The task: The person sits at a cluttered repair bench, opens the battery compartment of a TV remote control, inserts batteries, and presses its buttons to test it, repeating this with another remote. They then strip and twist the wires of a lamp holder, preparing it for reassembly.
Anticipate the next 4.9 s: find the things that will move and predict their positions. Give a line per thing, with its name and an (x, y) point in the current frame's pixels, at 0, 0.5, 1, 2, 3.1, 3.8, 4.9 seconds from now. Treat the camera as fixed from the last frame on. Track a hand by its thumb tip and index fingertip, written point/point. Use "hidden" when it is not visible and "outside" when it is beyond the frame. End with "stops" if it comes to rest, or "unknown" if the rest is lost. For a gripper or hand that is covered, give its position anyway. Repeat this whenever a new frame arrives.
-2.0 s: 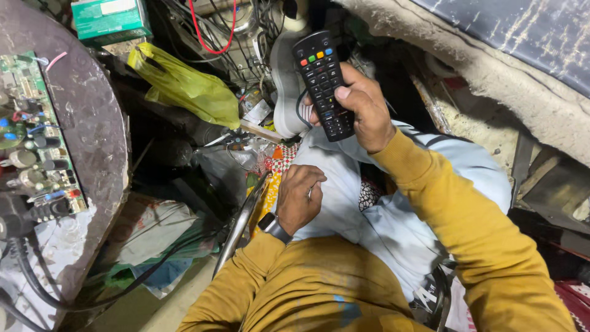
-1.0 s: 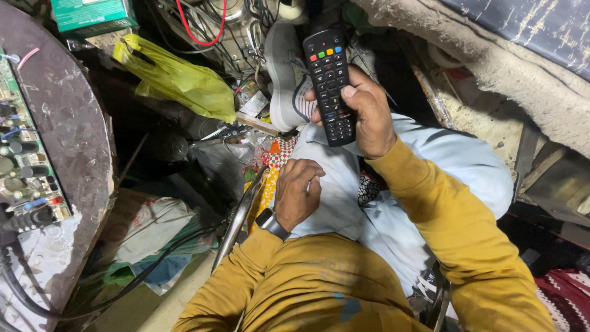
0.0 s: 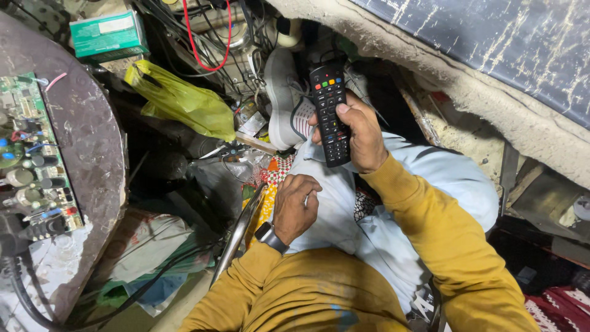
black TV remote with coloured buttons: (332, 114) (318, 127) (312, 134) (300, 144) hidden hidden hidden
left hand: (313, 194)/(317, 188) (274, 140)/(277, 127) (290, 98)/(286, 92) (284, 147)/(291, 138) (315, 146)/(319, 138) (311, 160)/(317, 150) outside
right hand: (345, 106)/(322, 103) (314, 144)/(309, 104) (308, 162)/(298, 113) (312, 177)/(285, 105) outside (301, 124)/(295, 97) outside

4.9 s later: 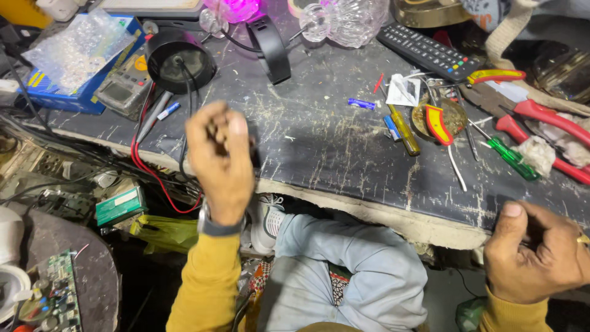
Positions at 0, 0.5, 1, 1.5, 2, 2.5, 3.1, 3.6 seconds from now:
crystal pendant lamp with black round base and short wires: (269, 50) (268, 48) (299, 82) (291, 67) (305, 72) (293, 81) (302, 78) (296, 94)
left hand: (236, 119)/(221, 105) (234, 17)/outside (277, 83)/(269, 77) (246, 120)/(246, 112) (274, 133)/(267, 138) (255, 159)/(249, 154) (251, 145)/(251, 146) (224, 171)/(229, 180)
right hand: (514, 222)/(519, 222) (523, 218)/(521, 213) (405, 126)/(411, 87) (284, 111)/(276, 101) (298, 115)/(302, 116) (319, 101)/(326, 107) (268, 128)/(263, 125) (255, 155)/(253, 146)

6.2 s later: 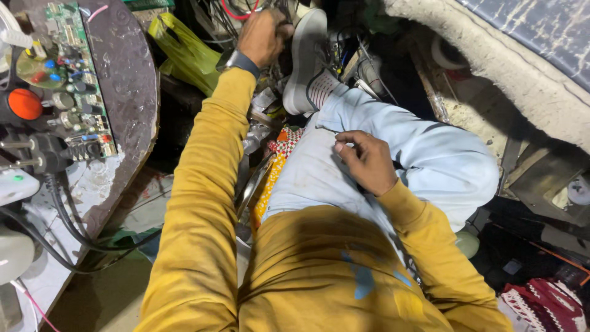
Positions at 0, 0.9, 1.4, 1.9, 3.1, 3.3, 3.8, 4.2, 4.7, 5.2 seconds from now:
black power cable with bare wire ends: (279, 17) (258, 93) (213, 87) hidden outside outside outside outside outside outside
short scrap of wire with pale sleeve: (330, 132) (254, 118) (245, 135) (394, 98) hidden hidden hidden hidden hidden hidden
left hand: (302, 12)/(291, 10) (258, 74)/(256, 83) (210, 69)/(207, 66) (378, 59)/outside outside outside outside outside outside outside
right hand: (341, 145)/(342, 136) (251, 113)/(248, 108) (239, 136)/(232, 137) (392, 100)/(389, 89) (558, 26)/outside outside outside outside outside outside

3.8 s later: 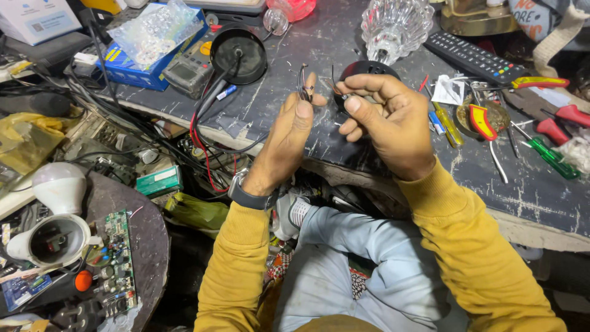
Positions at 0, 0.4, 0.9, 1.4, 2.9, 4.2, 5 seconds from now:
black power cable with bare wire ends: (303, 92) (313, 94) (317, 97) (318, 99) (329, 116) (310, 118) (320, 124)
left hand: (303, 106)/(316, 91) (315, 109)/(327, 109) (318, 114)/(328, 92) (319, 115)/(326, 89) (328, 132)/(335, 105) (309, 135)/(313, 101) (318, 141)/(320, 105)
right hand: (353, 101)/(350, 83) (352, 99)/(358, 92) (349, 103)/(357, 98) (349, 102)/(357, 97) (343, 108)/(339, 103) stops

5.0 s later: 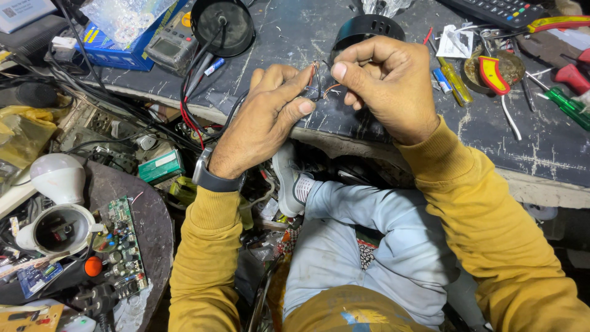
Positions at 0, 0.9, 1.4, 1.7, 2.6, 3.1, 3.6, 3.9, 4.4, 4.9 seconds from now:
left hand: (312, 107)/(313, 67) (313, 107)/(314, 68) (315, 107)/(317, 69) (316, 107)/(318, 70) (315, 108)/(318, 75) (315, 109)/(319, 74) (315, 108)/(321, 72) (317, 108)/(320, 72) (316, 109)/(322, 73) (316, 109)/(321, 82)
right hand: (339, 68)/(339, 63) (335, 73)/(335, 71) (334, 75)/(334, 71) stops

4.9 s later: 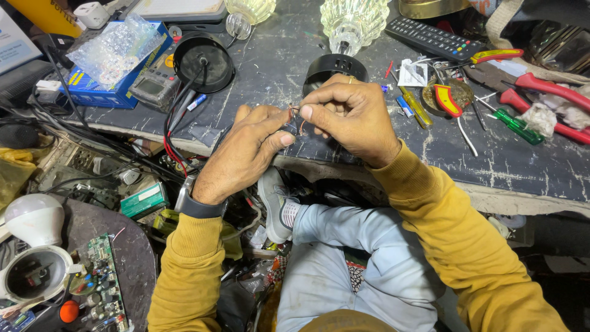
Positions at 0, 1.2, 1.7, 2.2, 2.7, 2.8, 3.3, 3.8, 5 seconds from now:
black power cable with bare wire ends: (291, 124) (292, 132) stops
left hand: (292, 138)/(295, 114) (293, 145)/(298, 126) (291, 146)/(298, 129) (292, 147)/(298, 129) (291, 146)/(297, 128) (291, 147)/(297, 129) stops

